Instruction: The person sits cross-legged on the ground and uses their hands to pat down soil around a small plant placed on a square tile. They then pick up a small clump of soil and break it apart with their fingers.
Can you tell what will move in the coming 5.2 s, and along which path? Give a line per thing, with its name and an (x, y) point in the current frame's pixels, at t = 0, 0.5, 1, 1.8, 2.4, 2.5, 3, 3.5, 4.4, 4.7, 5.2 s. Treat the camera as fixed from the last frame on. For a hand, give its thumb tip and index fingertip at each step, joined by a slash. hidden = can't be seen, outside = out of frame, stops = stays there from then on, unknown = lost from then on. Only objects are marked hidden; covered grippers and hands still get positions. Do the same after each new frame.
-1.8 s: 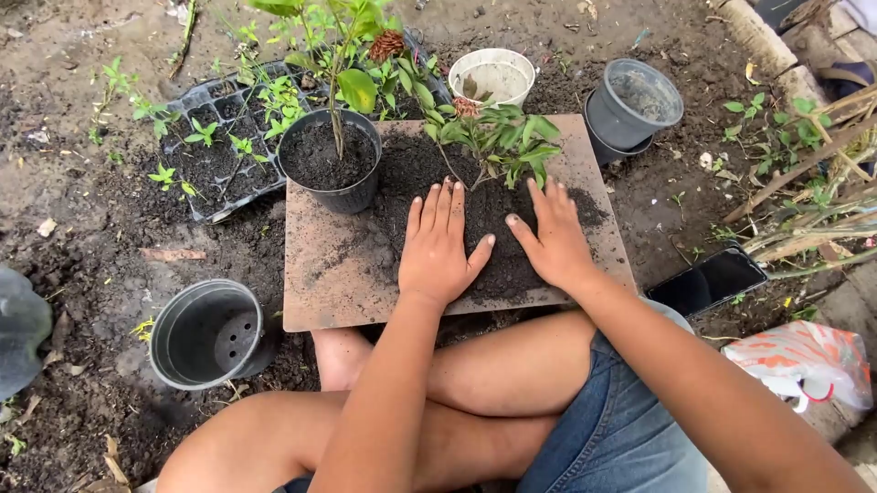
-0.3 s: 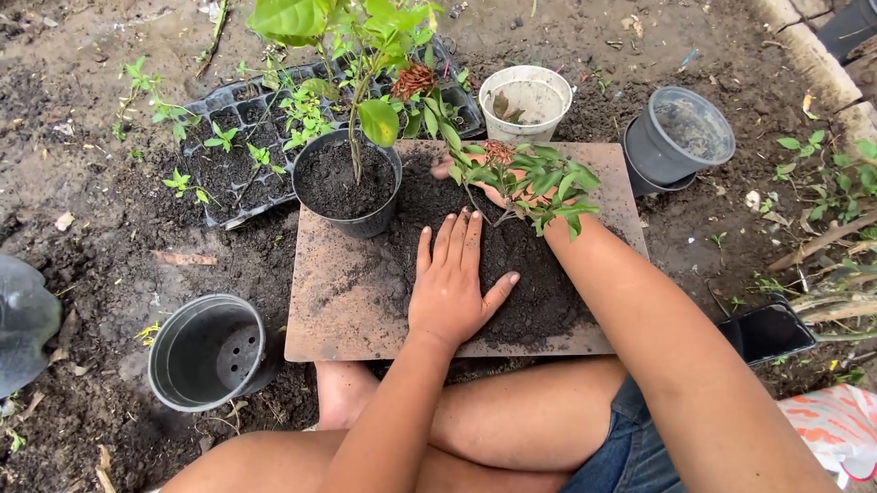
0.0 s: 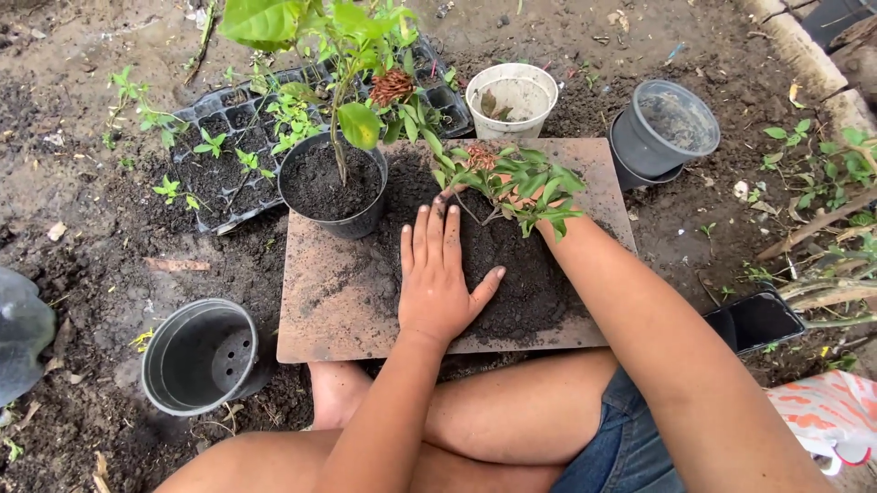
pile of dark potting soil: (499, 263) (502, 267) (493, 255) (488, 258) (484, 254) (485, 256) (486, 254) (485, 256) (469, 257) (465, 256) (455, 253)
left hand: (503, 268)/(452, 208) (503, 266)/(452, 207) (505, 265)/(461, 205) (502, 264)/(462, 208) (500, 254)/(477, 193) (496, 254)/(480, 195) (493, 256)/(476, 192) (488, 259)/(474, 192) (471, 226)/(434, 197) (453, 226)/(432, 190) (371, 252)/(376, 233)
right hand: (477, 185)/(460, 180) (517, 188)/(501, 167) (521, 242)/(531, 224) (502, 234)/(507, 200) (497, 240)/(502, 209) (490, 248)/(500, 209) (474, 259)/(484, 206) stops

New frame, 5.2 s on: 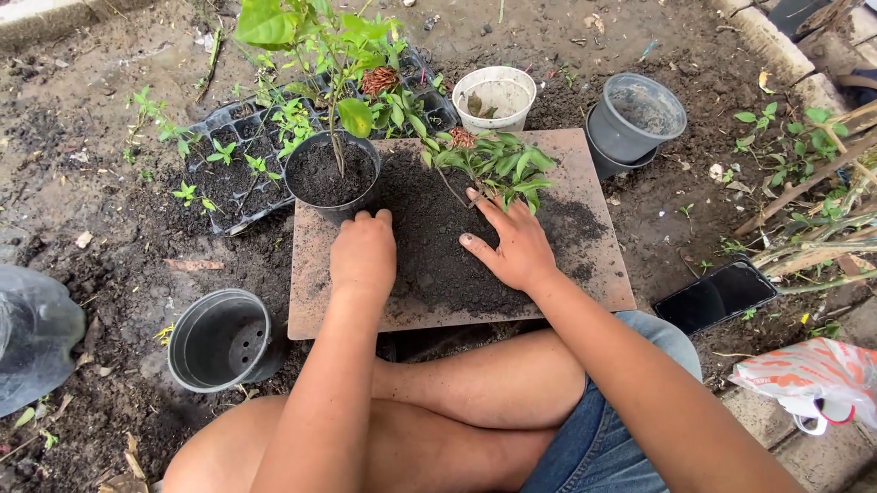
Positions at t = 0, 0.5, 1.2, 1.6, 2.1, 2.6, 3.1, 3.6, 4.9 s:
pile of dark potting soil: (449, 238) (455, 236) (470, 233) (472, 232) (472, 232) (464, 233) (453, 234) (460, 233) (473, 232)
left hand: (374, 241)/(378, 224) (442, 223)/(448, 204) (458, 244)/(469, 212) (465, 248)/(463, 207) (465, 254)/(462, 210) (462, 253)/(453, 203) (393, 265)/(386, 240) (433, 197)/(423, 187) (474, 241)/(457, 194)

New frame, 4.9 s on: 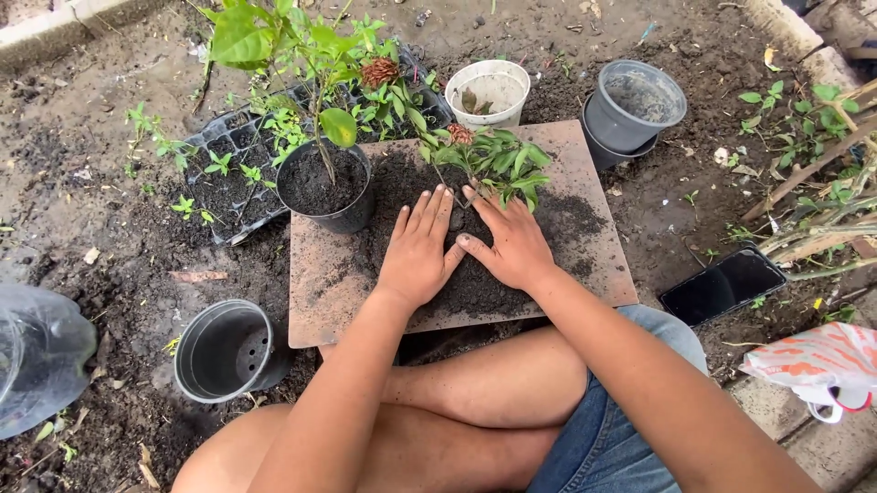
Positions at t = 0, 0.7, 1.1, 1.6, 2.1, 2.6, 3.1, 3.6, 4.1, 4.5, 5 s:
left hand: (465, 242)/(447, 195) (438, 245)/(407, 208) (434, 247)/(400, 202) (450, 281)/(396, 219) (423, 272)/(397, 216) (413, 267)/(400, 224) (410, 228)/(408, 203) (445, 211)/(438, 169) (431, 219)/(434, 177) (441, 233)/(432, 186) (448, 240)/(439, 190)
right hand: (459, 234)/(468, 191) (456, 275)/(491, 190) (465, 271)/(501, 196) (481, 279)/(522, 208) (496, 263)/(508, 204) (517, 252)/(510, 221) (510, 203)/(518, 185) (486, 209)/(503, 163) (497, 205)/(506, 205) (485, 232)/(489, 194) (460, 250)/(472, 198)

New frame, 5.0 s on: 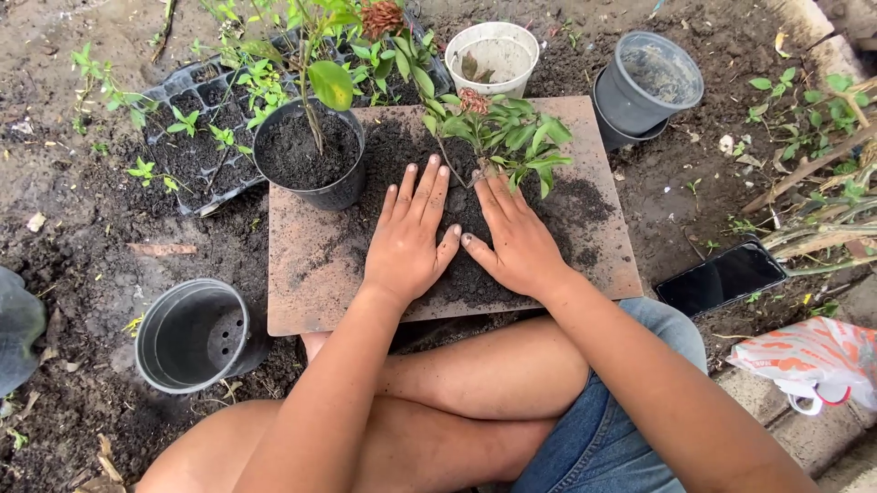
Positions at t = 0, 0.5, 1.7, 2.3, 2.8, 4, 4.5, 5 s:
pile of dark potting soil: (465, 225) (460, 221) (476, 222) (478, 221) (469, 222) (475, 222) (491, 220) (492, 218)
left hand: (453, 223)/(445, 167) (408, 240)/(394, 197) (427, 227)/(417, 209) (472, 239)/(468, 216) (431, 247)/(426, 221) (447, 233)/(443, 218) (483, 210)/(480, 203) (487, 226)/(485, 196)
right hand: (464, 234)/(478, 178) (497, 244)/(517, 180) (519, 231)/(517, 208) (502, 231)/(501, 205) (497, 182)/(504, 171) (488, 206)/(486, 179) (557, 163)/(561, 138) (543, 158)/(540, 130)

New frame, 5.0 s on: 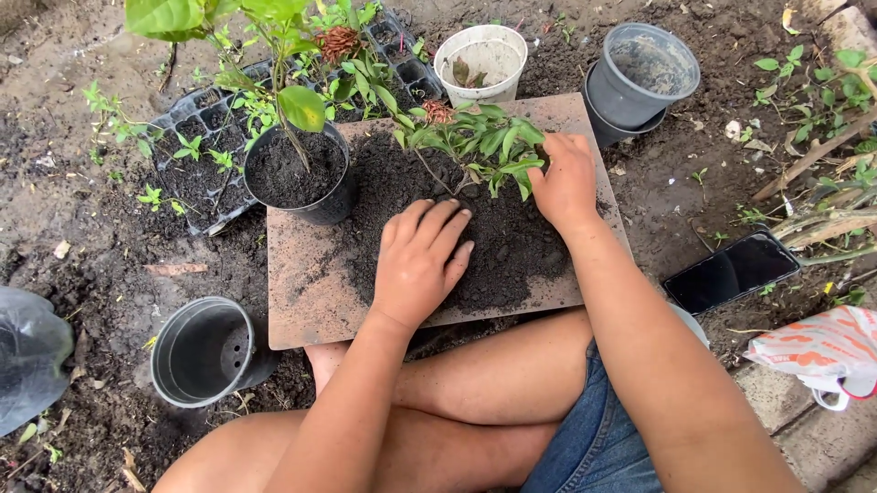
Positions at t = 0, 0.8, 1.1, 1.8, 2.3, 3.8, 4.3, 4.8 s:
pile of dark potting soil: (480, 230) (463, 235) (461, 238) (460, 236) (448, 234) (459, 238) (472, 234) (467, 240)
left hand: (471, 241)/(467, 210) (464, 232)/(429, 180) (467, 235)/(431, 179) (419, 233)/(397, 197) (398, 294)/(362, 252) (438, 220)/(430, 199) (451, 235)/(432, 201) (447, 237)/(433, 203)
right hand: (534, 163)/(529, 136) (479, 176)/(474, 152) (472, 178)/(465, 156) (523, 234)/(526, 202) (502, 278)/(503, 218) (509, 254)/(497, 237) (522, 184)/(524, 172) (487, 224)/(475, 186)

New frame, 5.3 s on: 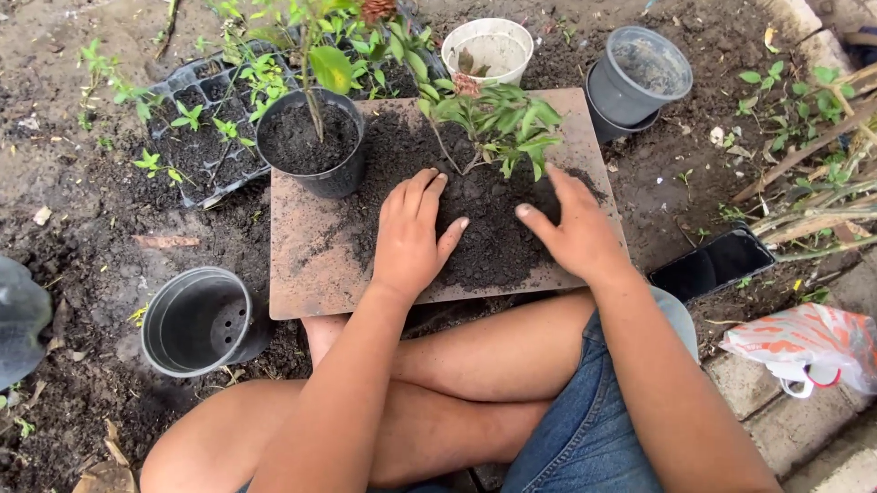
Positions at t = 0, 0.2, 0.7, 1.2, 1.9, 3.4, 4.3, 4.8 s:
left hand: (467, 220)/(443, 177) (470, 224)/(448, 178) (464, 218)/(442, 176) (468, 221)/(445, 181) (467, 220)/(446, 182) (460, 221)/(437, 181) (473, 220)/(449, 163) (445, 232)/(427, 173)
right hand: (523, 206)/(550, 169) (506, 218)/(512, 176) (491, 219)/(500, 176) (502, 210)/(496, 183) (505, 211)/(497, 192) (527, 146)/(527, 123) (493, 158)/(479, 138) (534, 208)/(540, 193)

